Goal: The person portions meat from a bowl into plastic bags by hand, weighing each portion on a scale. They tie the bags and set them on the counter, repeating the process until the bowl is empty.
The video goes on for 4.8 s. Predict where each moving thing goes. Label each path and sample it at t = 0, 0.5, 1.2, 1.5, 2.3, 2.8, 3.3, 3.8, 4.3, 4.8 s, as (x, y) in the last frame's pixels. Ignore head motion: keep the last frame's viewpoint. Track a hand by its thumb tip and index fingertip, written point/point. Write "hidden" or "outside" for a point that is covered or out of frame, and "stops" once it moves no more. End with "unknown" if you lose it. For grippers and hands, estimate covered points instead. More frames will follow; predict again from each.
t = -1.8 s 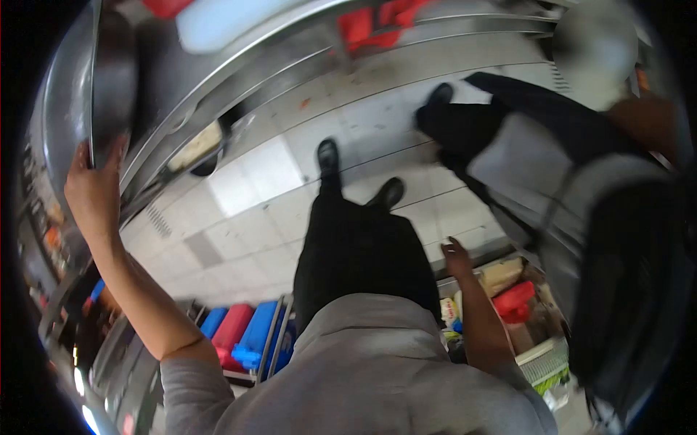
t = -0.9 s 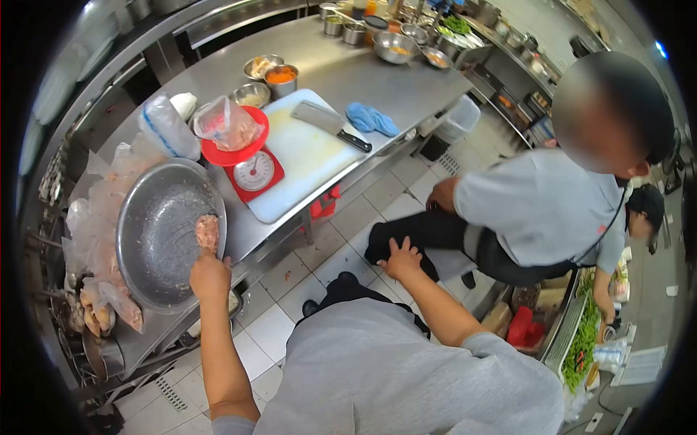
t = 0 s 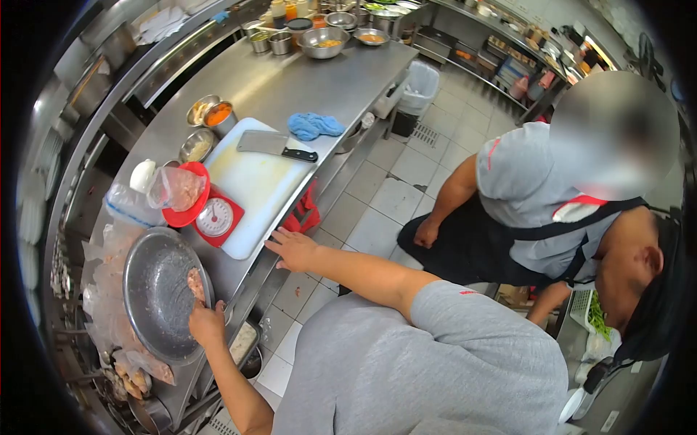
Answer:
right hand: (280, 268)/(267, 242) (279, 266)/(262, 240) (272, 258)/(257, 230) (270, 256)/(255, 229) (266, 244)/(254, 226) (269, 244)/(256, 226) (269, 244)/(256, 227) (266, 246)/(255, 227) (269, 250)/(257, 229) (300, 240)/(307, 222)

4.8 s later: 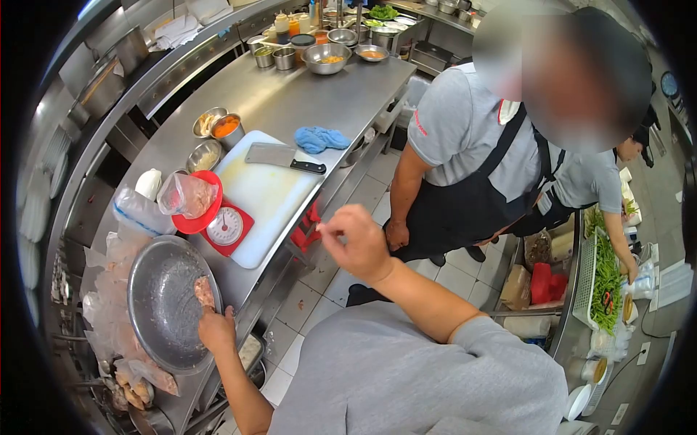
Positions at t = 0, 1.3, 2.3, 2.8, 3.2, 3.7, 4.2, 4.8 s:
clear plastic bag of meat: (187, 196) (187, 196) (187, 196) (181, 198) (180, 201) (185, 191) (211, 153) hidden
lump of raw meat: (204, 291) (224, 293) (209, 318) stops
left hand: (228, 312)/(212, 314) (209, 270)/(206, 273) (197, 331)/(194, 331) (181, 330)/(176, 329) (164, 373)/(161, 373) (171, 392)/(167, 391) (171, 386)/(165, 385) (181, 402)/(175, 401)
right hand: (321, 242)/(328, 225) (223, 305)/(224, 285) (259, 145)/(261, 143) (173, 204)/(161, 174) (163, 200)/(154, 171) (173, 187)/(176, 178) (196, 132)/(204, 125) (119, 187)/(126, 176)

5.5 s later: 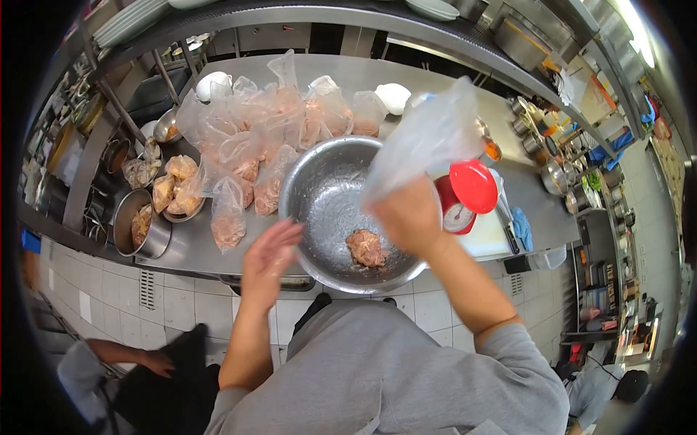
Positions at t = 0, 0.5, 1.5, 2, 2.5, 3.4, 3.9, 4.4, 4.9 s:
clear plastic bag: (425, 141) (406, 218) (464, 235) (455, 239) (447, 244) (440, 248) (446, 253) (371, 238) (388, 263)
left hand: (293, 248)/(289, 227) (381, 245)/(385, 232) (471, 259)/(474, 236) (451, 268)/(459, 264) (449, 231)/(444, 233) (431, 240)/(434, 240) (450, 257)/(457, 246) (364, 212)/(362, 211) (368, 266)/(382, 252)
right hand: (376, 211)/(376, 203) (467, 223)/(441, 226) (484, 274)/(481, 266) (483, 267)/(494, 251) (479, 287)/(490, 255) (483, 307)/(481, 288) (476, 280)/(478, 266) (441, 284)/(446, 274) (412, 280)/(419, 269)

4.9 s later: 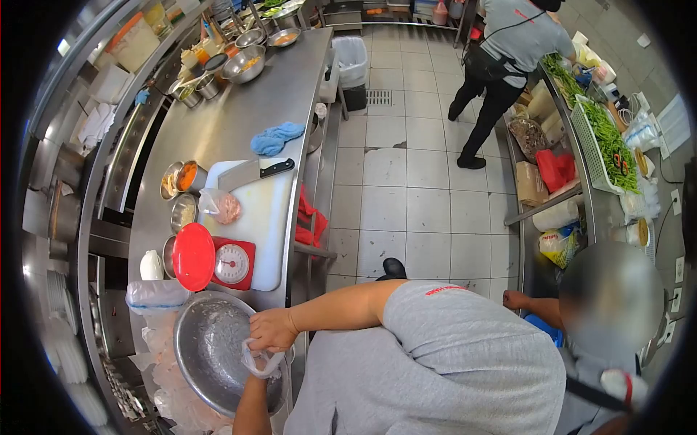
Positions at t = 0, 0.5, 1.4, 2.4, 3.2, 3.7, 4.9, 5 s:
clear plastic bag: (261, 359) (259, 367) (202, 292) (179, 258) (177, 252) stops
lump of raw meat: hidden hidden (200, 345) (190, 258) stops
left hand: (277, 352)/(264, 338) (277, 372)/(270, 361) (166, 359)/(173, 346) (121, 276)/(131, 265) (238, 311)/(239, 307) (270, 342)/(273, 339) (157, 246)/(155, 248) (148, 243)/(144, 242)
right hand: (273, 351)/(260, 347) (269, 357)/(254, 354) (205, 307)/(178, 291) (177, 247)/(153, 230) (248, 330)/(252, 324) (253, 319)/(259, 312) (350, 231)/(353, 224) (391, 218)/(395, 211)

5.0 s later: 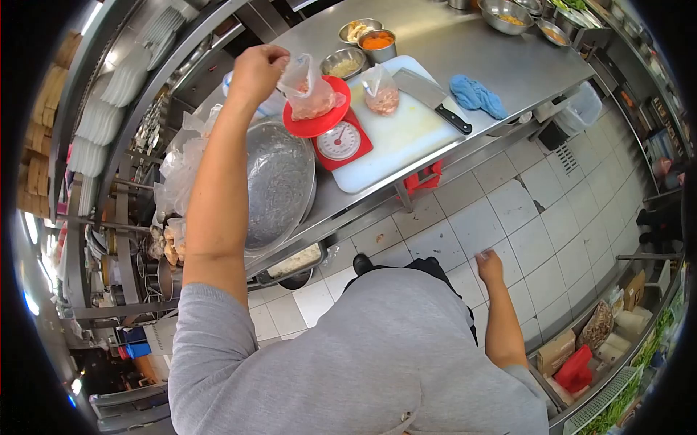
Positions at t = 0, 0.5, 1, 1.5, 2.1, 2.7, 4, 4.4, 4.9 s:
clear plastic bag: (307, 89) (307, 89) (307, 89) (307, 89) (307, 89) (315, 74) (397, 113) stops
lump of raw meat: (311, 104) (311, 104) (311, 104) (311, 104) (311, 104) (318, 83) (396, 125) stops
clear plastic bag of meat: hidden hidden hidden (182, 227) (194, 216) (175, 156) (300, 97) (214, 118) (187, 230)
left hand: (287, 62)/(285, 58) (227, 139)/(222, 135) (204, 259)/(201, 259) (176, 238)/(174, 238) (183, 216)/(183, 219) (148, 137)/(150, 137) (299, 49)/(283, 41) (206, 108)/(204, 112) (177, 227)/(176, 219)
right hand: (476, 255)/(484, 253) (485, 338)/(490, 347) (479, 233)/(487, 234) (468, 290)/(476, 285) (390, 171)/(395, 173) (306, 56)/(311, 48) (439, 104)/(449, 89) (472, 208)/(484, 195) (480, 284)/(486, 273)

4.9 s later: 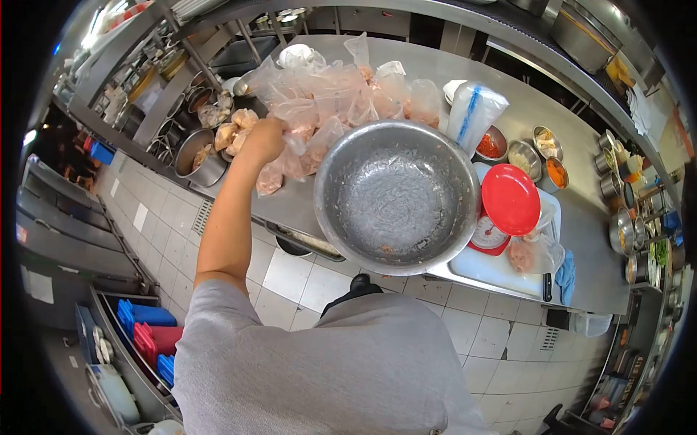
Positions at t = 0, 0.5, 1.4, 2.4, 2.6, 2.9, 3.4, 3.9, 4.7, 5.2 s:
clear plastic bag: (534, 254) (534, 254) (534, 254) (534, 254) (534, 254) (534, 254) (534, 254) (535, 254) (545, 264) (564, 225)
lump of raw meat: (523, 257) (523, 257) (523, 257) (523, 257) (523, 257) (523, 257) (523, 257) (523, 257) (523, 257) (557, 234)
clear plastic bag of meat: (291, 158) (302, 172) stops
clear plastic bag of meat: (321, 145) (328, 126) (568, 205) (570, 231) (582, 245) (607, 263) (607, 263) (607, 263) (607, 263) (522, 205)
small strip of raw meat: hidden hidden hidden hidden hidden (529, 182) (545, 182) (605, 214) hidden hidden
left hand: (280, 141)/(285, 131) (316, 127)/(315, 118) (531, 140)/(534, 136) (515, 184)/(515, 179) (522, 192)/(520, 187) (528, 184)/(527, 181) (553, 160)/(555, 154) (619, 194)/(619, 185) (566, 208)/(583, 177) (487, 133)/(491, 117)
right hand: (439, 382)/(448, 377) (457, 364)/(461, 362) (455, 380)/(455, 382) (446, 387)/(446, 390) (435, 392)/(436, 394) (435, 391)/(437, 392) (493, 358)/(492, 360) (561, 259)/(558, 264) (569, 271)/(571, 272) (576, 226)/(578, 213)

